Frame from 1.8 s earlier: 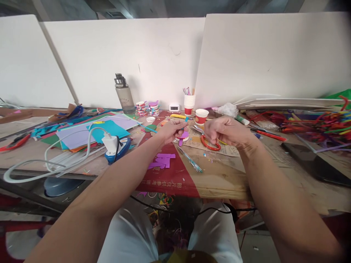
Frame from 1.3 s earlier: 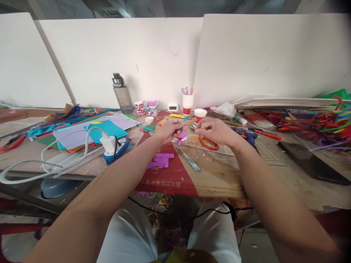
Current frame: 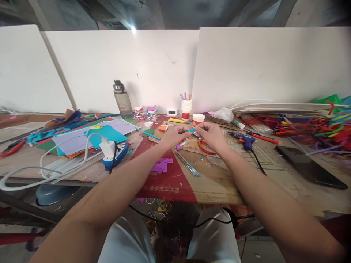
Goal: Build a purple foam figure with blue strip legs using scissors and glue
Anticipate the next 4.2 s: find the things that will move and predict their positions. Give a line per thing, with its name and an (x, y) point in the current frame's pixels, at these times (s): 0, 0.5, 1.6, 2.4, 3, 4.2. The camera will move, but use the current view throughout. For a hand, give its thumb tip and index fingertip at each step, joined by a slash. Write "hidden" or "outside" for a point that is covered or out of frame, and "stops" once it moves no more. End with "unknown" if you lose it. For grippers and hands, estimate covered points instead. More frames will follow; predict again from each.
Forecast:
left hand: (192, 133)/(189, 137) (193, 135)/(192, 130) (191, 129)/(186, 133) (192, 129)/(189, 130) stops
right hand: (195, 128)/(196, 132) (194, 128)/(195, 133) (189, 132)/(188, 122) (187, 134)/(189, 123) (188, 133)/(189, 122) (193, 131)/(191, 129)

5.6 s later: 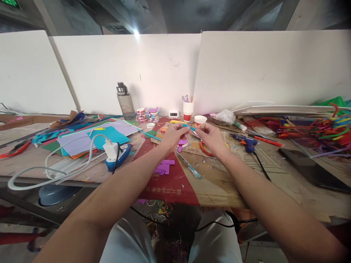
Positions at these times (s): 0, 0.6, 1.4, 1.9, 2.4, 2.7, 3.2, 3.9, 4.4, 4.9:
scissors with red and yellow handles: (205, 148) (205, 148) (205, 148) (205, 148) (205, 148) (205, 148) (204, 144) (196, 138) stops
short blue foam strip: (189, 127) (188, 128) (190, 130) (190, 129) (189, 127) (190, 126) (182, 125) (170, 119) stops
left hand: (192, 128)/(188, 132) (190, 127)/(186, 128) (190, 129)/(189, 130) (192, 130)/(187, 133) (193, 130)/(190, 133) (192, 130)/(188, 131) (184, 124)/(180, 127) (168, 118)/(167, 120) stops
right hand: (195, 131)/(196, 132) (191, 134)/(193, 128) (192, 135)/(192, 130) (192, 134)/(192, 130) (194, 131)/(195, 135) (193, 131)/(194, 133) (205, 146)/(207, 141) (193, 148)/(187, 141) (192, 150)/(189, 147) (192, 150)/(191, 148)

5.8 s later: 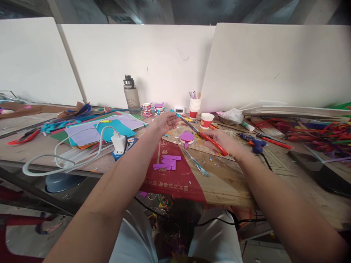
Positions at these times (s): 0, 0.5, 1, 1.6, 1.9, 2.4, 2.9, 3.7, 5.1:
scissors with red and yellow handles: (202, 134) (202, 134) (201, 134) (201, 134) (201, 134) (201, 134) (207, 130) (209, 128) (207, 134)
short blue foam strip: (175, 113) (174, 112) (174, 112) (173, 112) (174, 112) (174, 112) (176, 115) (198, 134) (182, 121)
short blue foam strip: hidden hidden hidden hidden hidden hidden hidden (198, 139) (179, 126)
left hand: (175, 114)/(175, 114) (174, 113)/(174, 113) (175, 113)/(174, 114) (175, 114)/(174, 114) (175, 114)/(175, 114) (175, 113)/(174, 113) (177, 114)/(175, 115) (196, 138)/(196, 139) (185, 122)/(181, 123)
right hand: (199, 145)/(195, 142) (199, 143)/(195, 137) (198, 143)/(193, 136) (198, 141)/(194, 139) (198, 142)/(196, 141) (198, 142)/(196, 140) (200, 137)/(200, 130) (197, 132)/(202, 121) (198, 140)/(196, 139)

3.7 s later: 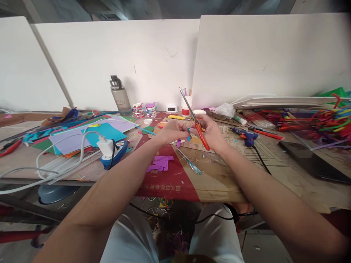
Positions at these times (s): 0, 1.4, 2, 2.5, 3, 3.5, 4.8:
scissors with red and yellow handles: (198, 126) (196, 133) (195, 133) (196, 133) (206, 137) stops
short blue foam strip: (189, 133) (171, 120) (170, 122) (169, 123) (174, 121) (186, 126) (193, 144)
short blue foam strip: (189, 138) (169, 126) (169, 126) (167, 126) (172, 125) (186, 130) hidden
left hand: (187, 137)/(188, 137) (175, 121)/(171, 123) (175, 121)/(172, 123) (174, 121)/(169, 122) (178, 120)/(175, 123) (191, 123)/(184, 128) (177, 135)/(174, 139)
right hand: (187, 130)/(192, 119) (188, 139)/(187, 138) (188, 141)/(193, 143) (187, 141)/(194, 144) (203, 136)/(206, 136) (194, 126)/(192, 129) (192, 137)/(193, 139)

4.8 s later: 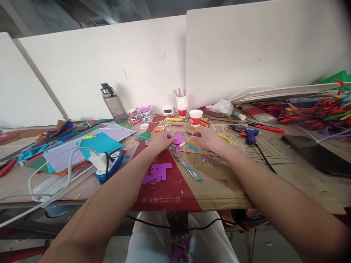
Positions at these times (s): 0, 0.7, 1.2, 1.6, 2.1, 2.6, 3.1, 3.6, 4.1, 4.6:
round purple foam figure: (178, 140) (179, 132) (183, 128) (171, 124) (171, 125) (176, 129) (171, 126) stops
blue hot glue gun: (248, 133) (248, 133) (248, 133) (248, 133) (243, 129) (238, 115) (230, 96) (209, 118) (208, 120) (207, 121)
left hand: (175, 139)/(172, 144) (177, 133)/(171, 129) (185, 130)/(184, 127) (174, 121)/(172, 121) (174, 123)/(172, 124) (179, 129)/(177, 127) (173, 128)/(170, 124) (170, 124)/(169, 122) (171, 125)/(171, 123) (171, 125)/(172, 124)
right hand: (191, 140)/(191, 142) (187, 134)/(186, 125) (185, 132)/(184, 129) (198, 120)/(197, 120) (239, 130)/(249, 128) unknown

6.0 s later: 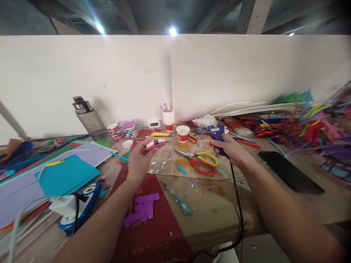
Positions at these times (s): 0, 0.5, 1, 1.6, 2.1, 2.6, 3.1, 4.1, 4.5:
round purple foam figure: (156, 144) (154, 144) (153, 144) (157, 146) (160, 147) (161, 149) (161, 149) (165, 153) (168, 155)
blue hot glue gun: (216, 134) (226, 145) (229, 151) stops
short blue foam strip: (181, 169) (181, 169) (181, 169) (181, 171) (180, 170) (180, 170) (181, 169) (182, 165) (182, 153)
left hand: (158, 148)/(154, 142) (156, 147)/(153, 141) (154, 147)/(152, 141) (159, 149)/(158, 143) (161, 150)/(160, 144) (162, 151)/(161, 145) (163, 152)/(162, 147) (164, 155)/(165, 150) (166, 157)/(167, 154)
right hand: (208, 141)/(213, 142) (226, 146)/(229, 151) (184, 170)/(185, 170) (186, 170)/(186, 174) (185, 171)/(185, 172) (184, 171)/(186, 172) (185, 169)/(185, 173) (185, 165)/(186, 167) (188, 156)/(188, 159)

